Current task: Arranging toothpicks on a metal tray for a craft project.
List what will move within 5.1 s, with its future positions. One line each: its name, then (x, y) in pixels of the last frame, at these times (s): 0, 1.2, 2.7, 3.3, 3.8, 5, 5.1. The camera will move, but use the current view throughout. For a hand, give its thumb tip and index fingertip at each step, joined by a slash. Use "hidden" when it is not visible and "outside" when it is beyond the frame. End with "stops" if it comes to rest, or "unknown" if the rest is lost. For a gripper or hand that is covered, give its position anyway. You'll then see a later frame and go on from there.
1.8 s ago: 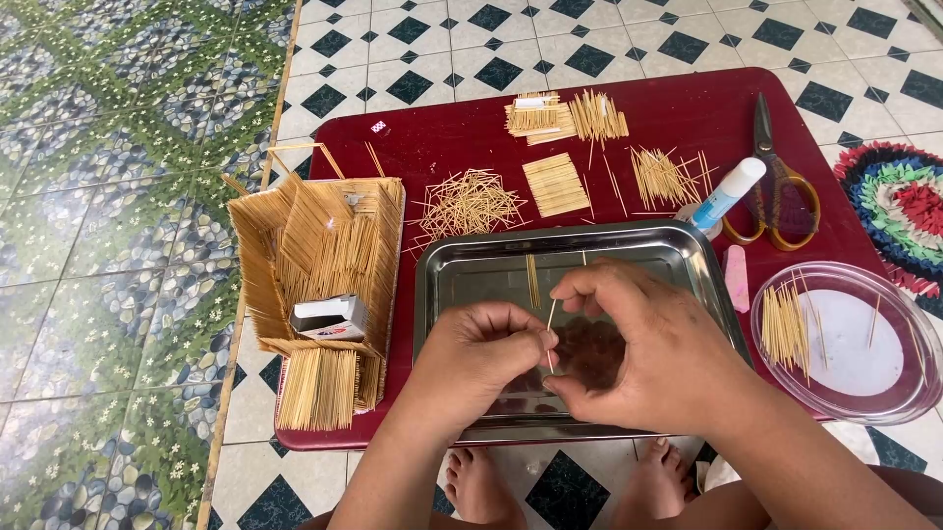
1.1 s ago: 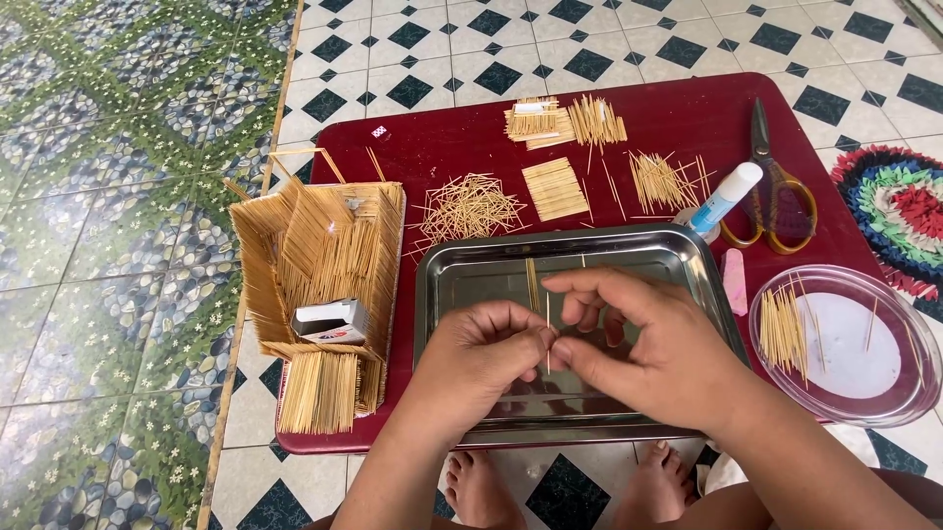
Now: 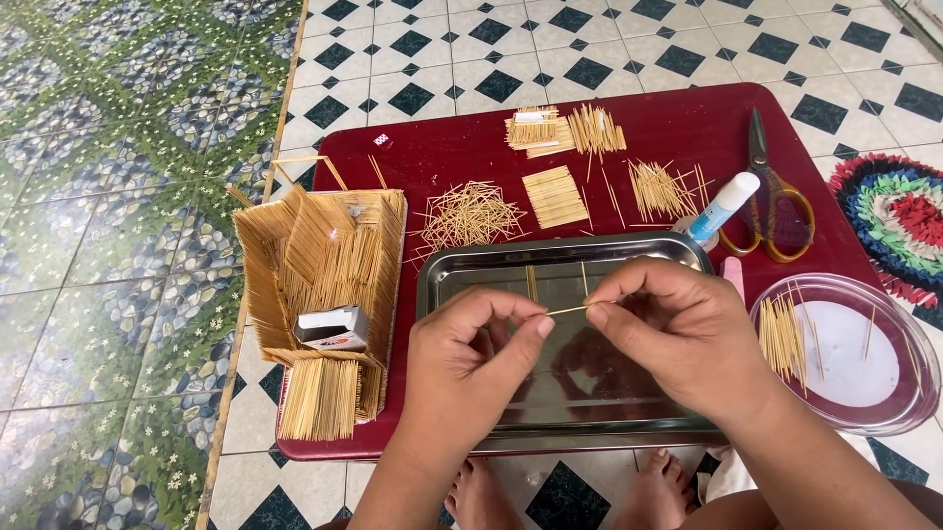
wooden toothpick: (561, 311) (562, 276) (538, 281) stops
left hand: (544, 331)/(540, 321) (515, 313)/(520, 283) (513, 325)/(529, 278) (511, 326)/(529, 279) (512, 325)/(532, 279) (518, 334)/(528, 300) (521, 341)/(525, 308)
right hand: (600, 319)/(593, 313) (581, 275)/(573, 286) (570, 312)/(562, 302) (568, 313)/(560, 301) (579, 298)/(565, 273) (574, 305)/(552, 271) (572, 305)/(550, 271)

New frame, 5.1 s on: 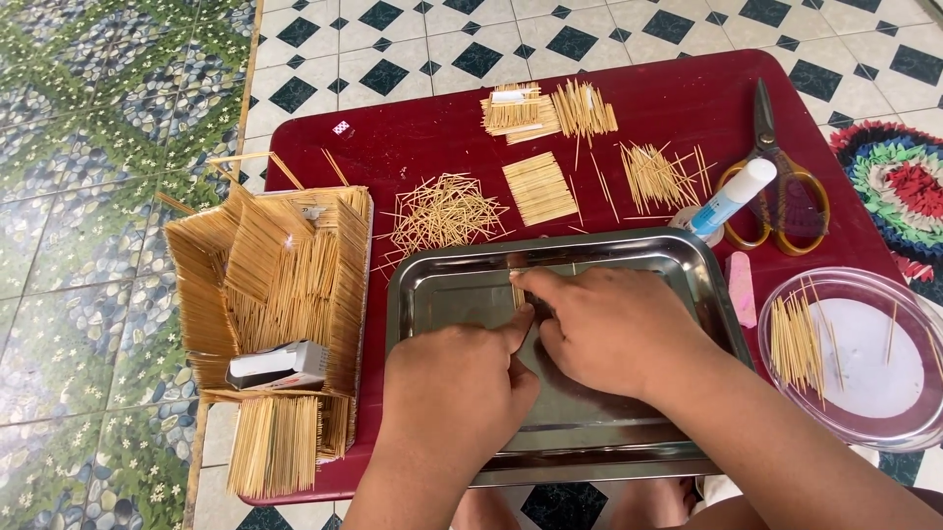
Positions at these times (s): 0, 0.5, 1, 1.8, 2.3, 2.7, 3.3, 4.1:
left hand: (504, 368)/(507, 327) (496, 369)/(514, 324) (512, 369)/(518, 337) (533, 368)/(522, 358) (533, 371)/(521, 357) (540, 361)/(520, 356) (527, 369)/(520, 356) (526, 363)/(515, 346)
right hand: (560, 324)/(534, 282) (559, 306)/(541, 270) (560, 318)/(544, 283) (557, 318)/(535, 270) (553, 313)/(540, 275) (546, 318)/(539, 275) (542, 318)/(538, 269) (555, 326)/(567, 317)

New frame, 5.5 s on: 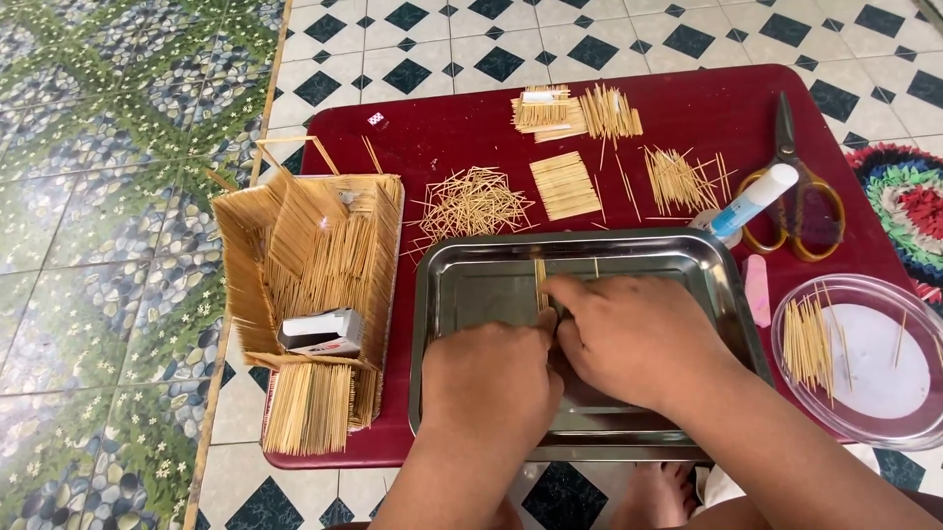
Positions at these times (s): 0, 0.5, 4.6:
left hand: (529, 364)/(529, 343) (529, 358)/(534, 351) (522, 305)/(533, 312)
right hand: (575, 321)/(572, 302) (570, 309)/(556, 266) (623, 483)/(647, 511)

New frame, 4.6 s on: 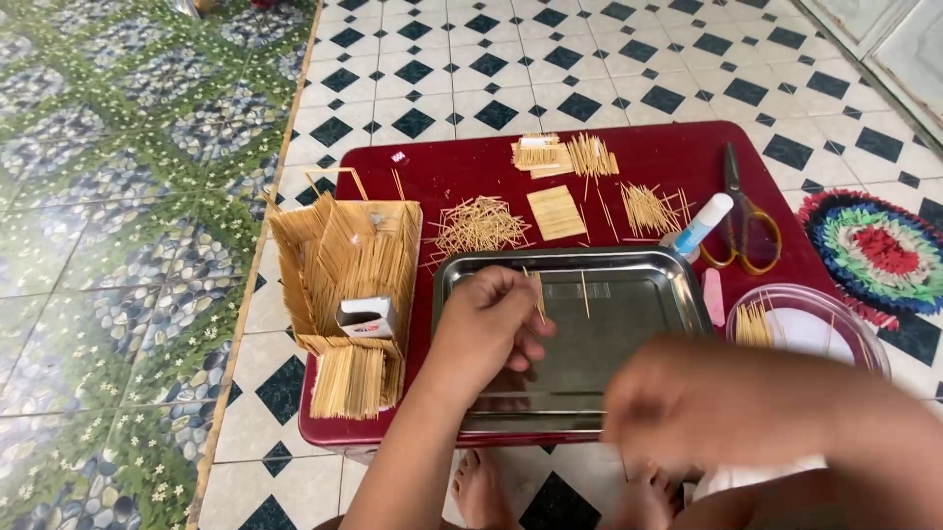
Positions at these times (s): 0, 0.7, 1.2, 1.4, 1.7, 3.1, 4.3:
wooden toothpick: (528, 280) (567, 307) (580, 318) (578, 319) (575, 317) hidden hidden
wooden toothpick: hidden hidden hidden hidden hidden (482, 345) (568, 316)
left hand: (533, 288)/(541, 296) (565, 304)/(576, 308) (577, 317)/(585, 327) (576, 320)/(580, 329) (571, 320)/(577, 329) (463, 373)/(457, 368) (562, 338)/(563, 349)
right hand: (620, 450)/(641, 473) (585, 370)/(566, 270) (586, 364)/(580, 283) (587, 366)/(585, 287) (593, 359)/(592, 294) (658, 279)/(643, 265) (579, 383)/(567, 274)

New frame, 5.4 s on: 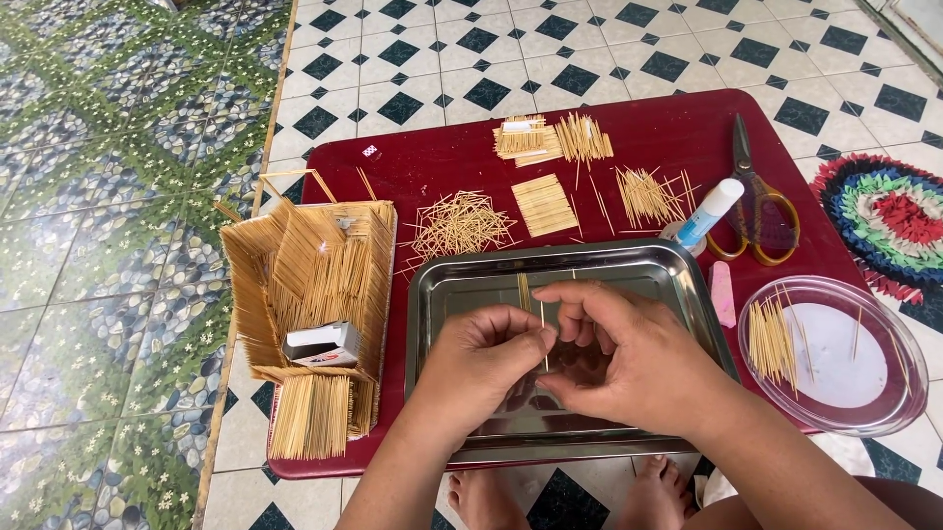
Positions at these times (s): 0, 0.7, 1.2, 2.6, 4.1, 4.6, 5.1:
wooden toothpick: (544, 337) (530, 318) (542, 344) (543, 330) (542, 329) (554, 334) (556, 336)
left hand: (546, 339)/(546, 349) (528, 329)/(528, 331) (542, 344)/(539, 348) (545, 352)/(548, 348) (534, 340)/(539, 333) (549, 357)/(546, 356) (546, 361)/(550, 362)
right hand: (554, 392)/(540, 297) (565, 369)/(558, 300) (581, 352)/(528, 303) (557, 338)/(547, 339) (566, 353)/(562, 357) (567, 322)/(560, 331) (577, 316)/(569, 317)

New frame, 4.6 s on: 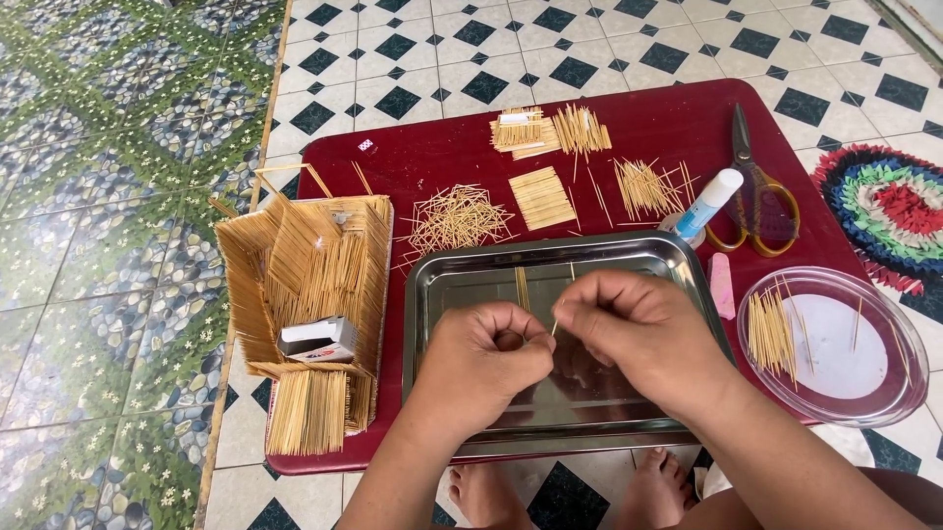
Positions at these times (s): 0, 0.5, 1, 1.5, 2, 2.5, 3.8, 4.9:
wooden toothpick: (554, 330) (557, 332) (561, 335) (562, 308) (554, 288) (539, 291) (530, 292) (530, 293)
left hand: (549, 353)/(547, 352) (547, 357)/(551, 359) (548, 366)/(546, 364) (518, 338)/(519, 328) (509, 327)/(509, 292) (513, 335)/(517, 298) (513, 343)/(525, 297) (513, 346)/(523, 300)
right hand: (568, 318)/(561, 327) (578, 312)/(570, 313) (576, 330)/(571, 329) (583, 317)/(583, 319) (571, 286)/(571, 302) (557, 312)/(572, 330) (547, 311)/(561, 326) (546, 314)/(561, 327)

